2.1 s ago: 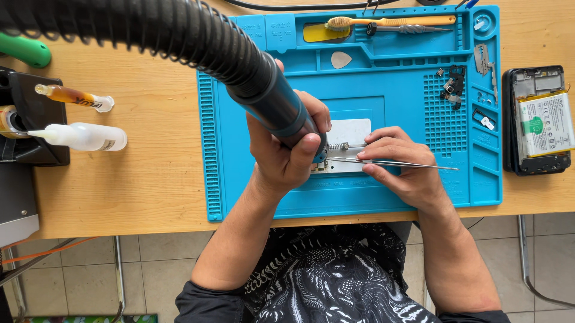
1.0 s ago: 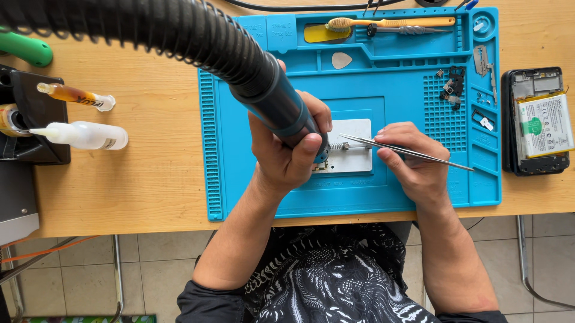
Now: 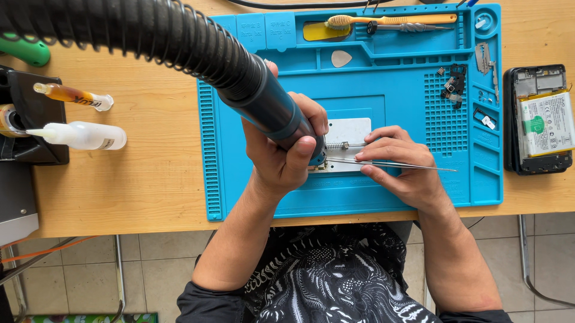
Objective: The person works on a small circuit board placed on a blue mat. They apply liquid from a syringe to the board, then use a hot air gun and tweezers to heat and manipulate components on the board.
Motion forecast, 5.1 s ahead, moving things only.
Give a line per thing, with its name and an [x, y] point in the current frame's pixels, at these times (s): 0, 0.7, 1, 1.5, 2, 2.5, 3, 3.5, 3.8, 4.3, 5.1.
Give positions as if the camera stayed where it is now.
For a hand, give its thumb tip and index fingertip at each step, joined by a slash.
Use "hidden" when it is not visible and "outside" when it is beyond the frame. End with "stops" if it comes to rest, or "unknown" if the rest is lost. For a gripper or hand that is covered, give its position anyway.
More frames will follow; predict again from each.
black and blue hot air gun: [270, 110] [271, 111] [271, 111] [266, 112] [265, 111] [265, 111] [270, 118] [255, 113] [262, 114] [266, 121] [263, 118]
long metal tweezers: [392, 164] [390, 165] [390, 165] [417, 148] [429, 142] [423, 141] [419, 144] stops
left hand: [309, 139]/[269, 74] [309, 140]/[267, 73] [311, 140]/[269, 74] [306, 141]/[265, 73] [306, 138]/[264, 73] [306, 138]/[264, 71] [310, 146]/[269, 78] [299, 140]/[248, 72] [304, 142]/[258, 72] stops
right hand: [360, 169]/[359, 160] [359, 169]/[358, 160] [360, 169]/[358, 160] [391, 143]/[390, 133] [403, 135]/[406, 122] [395, 139]/[390, 129] [390, 140]/[384, 127] [389, 140]/[383, 128] [389, 140]/[383, 129] [389, 140]/[384, 129] [394, 148]/[384, 138]

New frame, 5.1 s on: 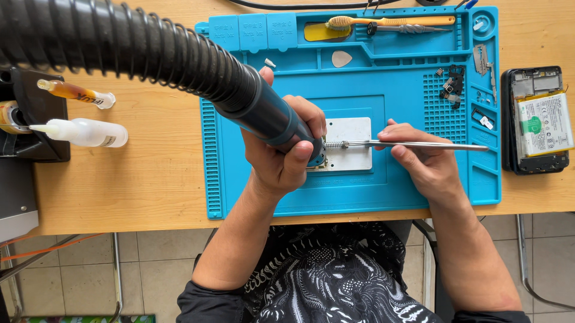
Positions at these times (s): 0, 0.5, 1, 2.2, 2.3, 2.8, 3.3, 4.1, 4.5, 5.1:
black and blue hot air gun: [265, 116] [272, 113] [274, 113] [270, 111] [270, 110] [273, 112] [279, 116] [275, 109] stops
long metal tweezers: [418, 145] [408, 136] [397, 158] [391, 162] [391, 162] [400, 153] [400, 153] [396, 158] [393, 160] [392, 161]
left hand: [306, 144]/[262, 75] [313, 142]/[267, 72] [314, 144]/[272, 73] [309, 140]/[266, 72] [309, 140]/[267, 73] [311, 141]/[271, 73] [315, 146]/[275, 76] [311, 140]/[273, 71] stops
right hand: [394, 148]/[384, 138] [378, 140]/[372, 131] [364, 162]/[361, 156] [359, 166]/[355, 159] [358, 165]/[354, 158] [368, 157]/[364, 150] [370, 154]/[364, 149] [363, 162]/[360, 155] [362, 165]/[357, 158] [360, 167]/[356, 158]

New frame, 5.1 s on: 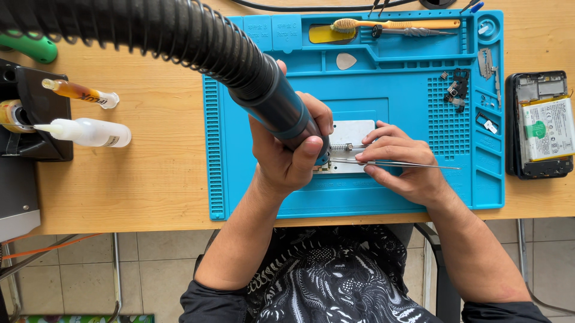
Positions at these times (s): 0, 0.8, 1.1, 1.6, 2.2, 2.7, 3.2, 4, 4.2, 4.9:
long metal tweezers: [395, 163] [396, 163] [396, 163] [396, 163] [405, 155] [403, 158] [397, 162] stops
right hand: [363, 169]/[359, 161] [363, 168]/[359, 161] [363, 168]/[359, 161] [363, 168]/[359, 161] [373, 158]/[370, 151] [370, 161]/[367, 154] [365, 167]/[361, 160] stops

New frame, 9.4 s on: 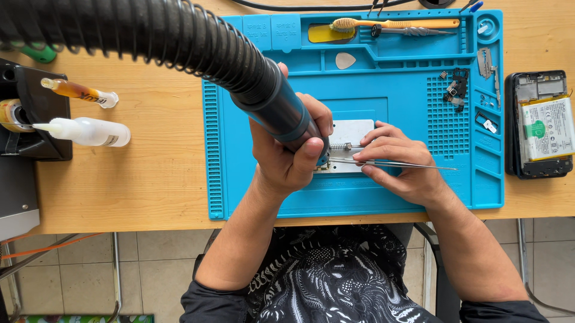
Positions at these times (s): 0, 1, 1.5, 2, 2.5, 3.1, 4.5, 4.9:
long metal tweezers: [393, 164] [391, 165] [397, 160] [396, 161] [391, 165] [390, 166] [414, 147] [411, 148]
right hand: [360, 169]/[357, 161] [360, 170]/[355, 163] [366, 163]/[361, 155] [364, 166]/[360, 159] [360, 170]/[355, 160] [360, 170]/[354, 162] [385, 147]/[381, 137] [381, 149]/[378, 139]

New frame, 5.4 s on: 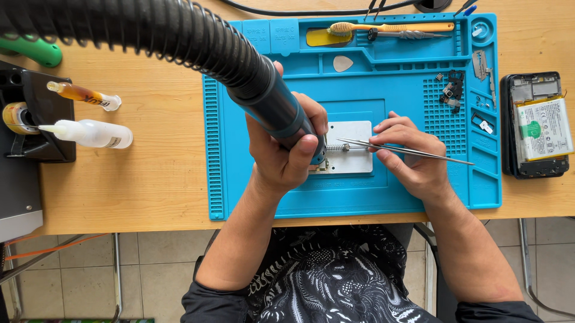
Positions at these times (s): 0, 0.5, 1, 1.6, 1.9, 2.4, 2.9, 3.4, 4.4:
black and blue hot air gun: [276, 109] [273, 110] [272, 111] [274, 112] [276, 111] [287, 113] [279, 112] [277, 111] [274, 111]
long metal tweezers: [405, 151] [396, 159] [391, 163] [390, 163] [394, 160] [400, 157] [393, 162] [391, 163] [395, 160]
left hand: [312, 138]/[274, 73] [310, 138]/[271, 72] [311, 140]/[270, 73] [311, 141]/[272, 74] [313, 141]/[273, 73] [319, 143]/[286, 78] [315, 141]/[277, 73] [313, 140]/[276, 73] [311, 138]/[271, 75]
right hand: [376, 151]/[373, 143] [367, 163]/[364, 157] [361, 166]/[357, 161] [360, 167]/[356, 161] [366, 162]/[362, 156] [369, 160]/[366, 155] [362, 167]/[357, 161] [360, 167]/[356, 161] [365, 164]/[361, 156]

